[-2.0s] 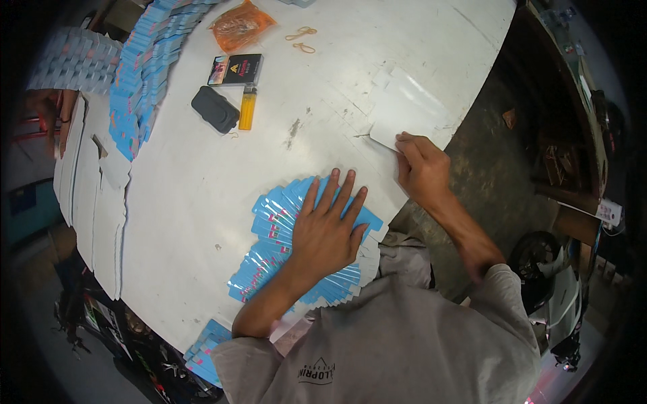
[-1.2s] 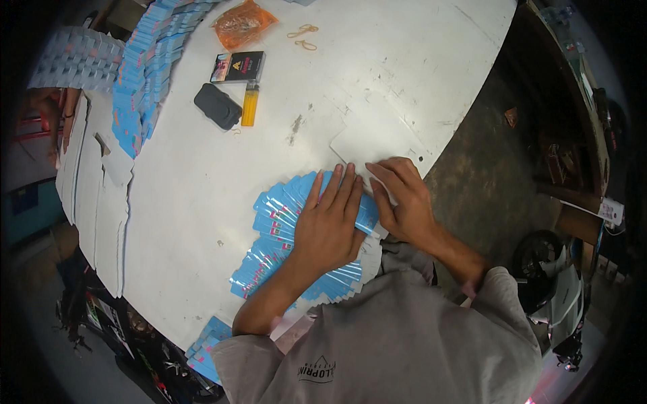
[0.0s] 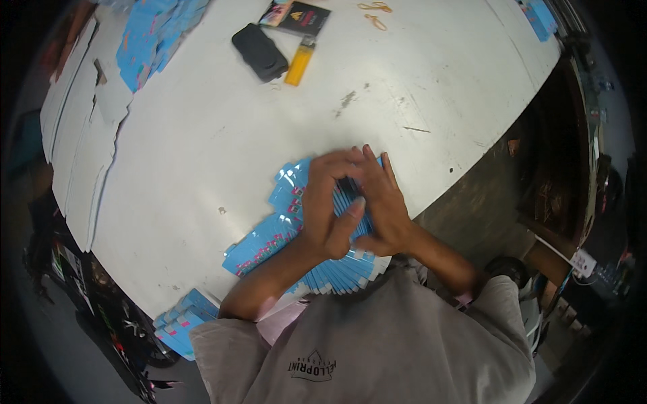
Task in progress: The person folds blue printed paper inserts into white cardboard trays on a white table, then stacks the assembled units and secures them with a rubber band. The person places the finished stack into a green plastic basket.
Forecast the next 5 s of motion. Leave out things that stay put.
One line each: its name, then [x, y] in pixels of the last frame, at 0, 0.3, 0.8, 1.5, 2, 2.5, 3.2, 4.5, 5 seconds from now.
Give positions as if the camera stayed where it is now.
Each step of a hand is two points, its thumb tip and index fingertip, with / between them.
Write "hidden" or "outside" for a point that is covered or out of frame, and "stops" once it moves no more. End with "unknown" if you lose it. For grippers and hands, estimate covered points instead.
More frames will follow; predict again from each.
stack of blue folded cartons: [313, 232] [304, 232] [301, 236] [301, 237] [288, 247] [337, 204] [333, 240] [323, 254] [326, 256]
left hand: [362, 205]/[360, 163] [344, 172]/[339, 125] [386, 239]/[346, 183] [333, 234]/[279, 206] [250, 286]/[222, 300] [371, 218]/[294, 203] [343, 248]/[317, 209] [312, 247]/[307, 225] [323, 275]/[309, 254]
right hand: [355, 236]/[357, 160] [326, 246]/[332, 167] [330, 209]/[325, 154] [310, 220]/[308, 163] [316, 217]/[314, 159] [362, 203]/[351, 145] [398, 255]/[416, 165] [359, 250]/[346, 221] [358, 253]/[338, 226]

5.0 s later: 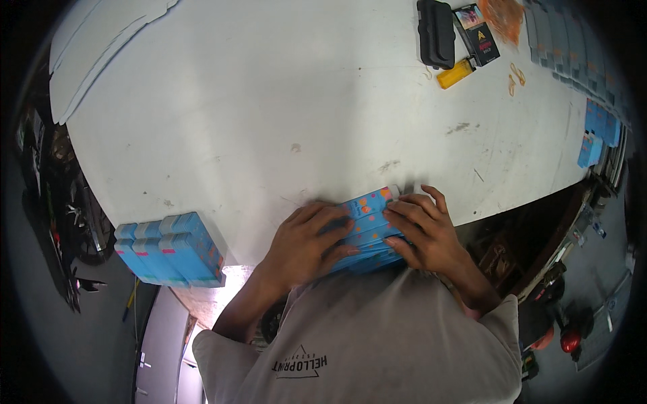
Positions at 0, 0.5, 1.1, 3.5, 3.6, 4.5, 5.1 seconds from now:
stack of blue folded cartons: [364, 232] [367, 228] [371, 213] [372, 228] [373, 230] [377, 225] [379, 207]
left hand: [355, 249]/[349, 224] [348, 273]/[344, 203] [356, 172]/[354, 157] [335, 234]/[311, 161] [335, 254]/[308, 170] [347, 260]/[317, 182] [355, 217]/[309, 131]
right hand: [390, 242]/[388, 213] [405, 238]/[397, 202] [393, 188]/[401, 146] [439, 235]/[411, 173] [437, 251]/[411, 185] [430, 264]/[421, 185] [428, 243]/[431, 143]

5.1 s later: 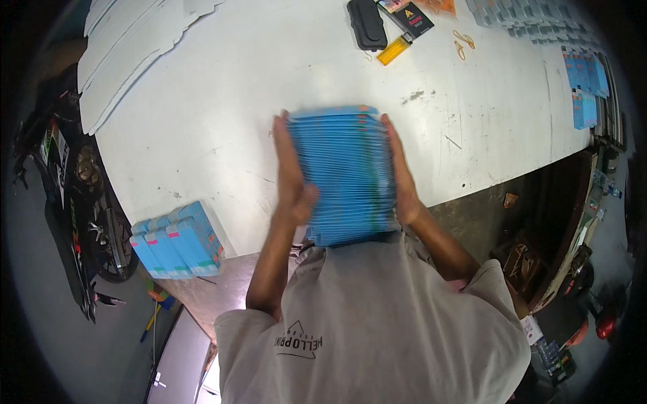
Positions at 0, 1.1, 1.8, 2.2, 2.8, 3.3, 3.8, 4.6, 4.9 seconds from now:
stack of blue folded cartons: [345, 177] [354, 193] [362, 203] [351, 198] [354, 207] [349, 201] [350, 200] [355, 212] [353, 208]
left hand: [321, 186]/[281, 123] [329, 228]/[300, 159] [328, 249]/[313, 174] [327, 230]/[290, 166] [322, 216]/[313, 173] [345, 226]/[296, 158] [340, 233]/[303, 159] [333, 246]/[320, 190] [344, 235]/[321, 190]
right hand: [396, 203]/[389, 118] [400, 218]/[405, 135] [416, 243]/[397, 163] [403, 228]/[392, 148] [395, 198]/[384, 166] [376, 223]/[378, 146] [375, 231]/[374, 156] [389, 231]/[377, 181] [380, 223]/[372, 186]

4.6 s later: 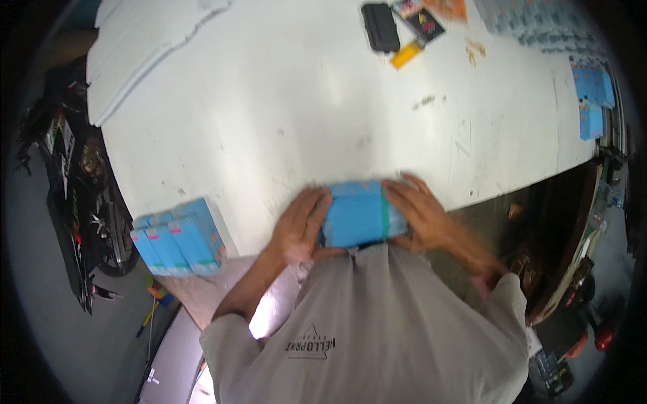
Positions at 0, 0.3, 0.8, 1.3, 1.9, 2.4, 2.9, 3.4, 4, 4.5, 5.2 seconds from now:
stack of blue folded cartons: [361, 214] [360, 210] [354, 159] [348, 140] [339, 113] [390, 140] [385, 153] [368, 129] [337, 132] [326, 140] [324, 143]
left hand: [338, 248]/[327, 190] [349, 237]/[328, 190] [350, 180]/[329, 129] [346, 160]/[332, 108] [348, 149]/[312, 110] [412, 180]/[363, 122] [394, 182]/[365, 126] [376, 168]/[338, 119] [344, 173]/[310, 118] [322, 156]/[303, 125] [316, 144]/[310, 116]
right hand: [395, 235]/[385, 184] [386, 227]/[380, 188] [371, 179]/[358, 125] [365, 159]/[341, 106] [415, 152]/[422, 88] [427, 166]/[390, 116] [401, 176]/[388, 128] [412, 141]/[400, 104] [357, 161]/[335, 139] [359, 158]/[337, 141] [356, 159]/[342, 145]

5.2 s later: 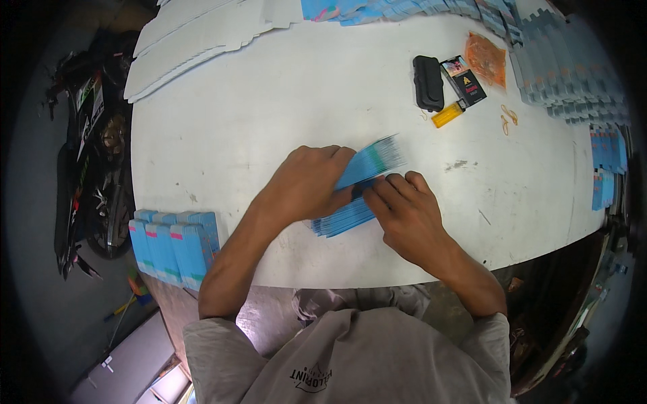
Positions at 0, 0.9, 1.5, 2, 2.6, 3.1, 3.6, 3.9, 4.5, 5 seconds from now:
stack of blue folded cartons: [354, 189] [393, 188] [384, 197] [363, 199] [361, 201] [362, 202] [363, 202] [363, 200] [364, 200] [362, 206]
orange bag of rubber bands: [485, 59] [485, 59] [485, 59] [485, 59] [483, 59] [481, 61] [481, 61] [480, 61] [481, 62] [486, 80]
left hand: [346, 188]/[345, 158] [409, 214]/[377, 172] [374, 220]/[380, 165] [354, 224]/[351, 162] [350, 229]/[343, 167] unknown
right hand: [382, 212]/[371, 194] [393, 230]/[404, 211] [336, 273]/[358, 162] [486, 97]/[491, 90] [482, 87]/[482, 84] [486, 91]/[485, 84] [484, 96]/[481, 82] [487, 97]/[483, 82] [477, 92]/[476, 88] [494, 103]/[493, 101]

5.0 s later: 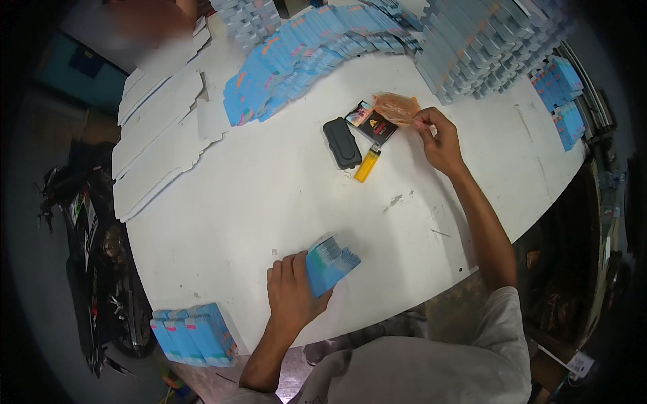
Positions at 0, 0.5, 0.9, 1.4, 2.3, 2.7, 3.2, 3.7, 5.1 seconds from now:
stack of blue folded cartons: [327, 267] [325, 265] [323, 265] [325, 263] [304, 280] [315, 280] [323, 267] [314, 270] [308, 277]
tan rubber band: hidden hidden hidden hidden [345, 277] [328, 272] [353, 250] [340, 263] [341, 267]
left hand: [328, 286]/[305, 253] [328, 284]/[301, 250] [328, 284]/[302, 252] [329, 282]/[303, 252] [316, 300]/[293, 267] [330, 305]/[298, 263] [330, 284]/[309, 249] [322, 296]/[272, 258] [326, 304]/[252, 266]
right hand: [413, 123]/[413, 121] [412, 112]/[415, 111] [397, 130]/[400, 125] [410, 144]/[413, 139] [346, 301]/[340, 266] [330, 319]/[315, 240] [345, 286]/[346, 222] [339, 288]/[321, 240] [332, 299]/[323, 231]

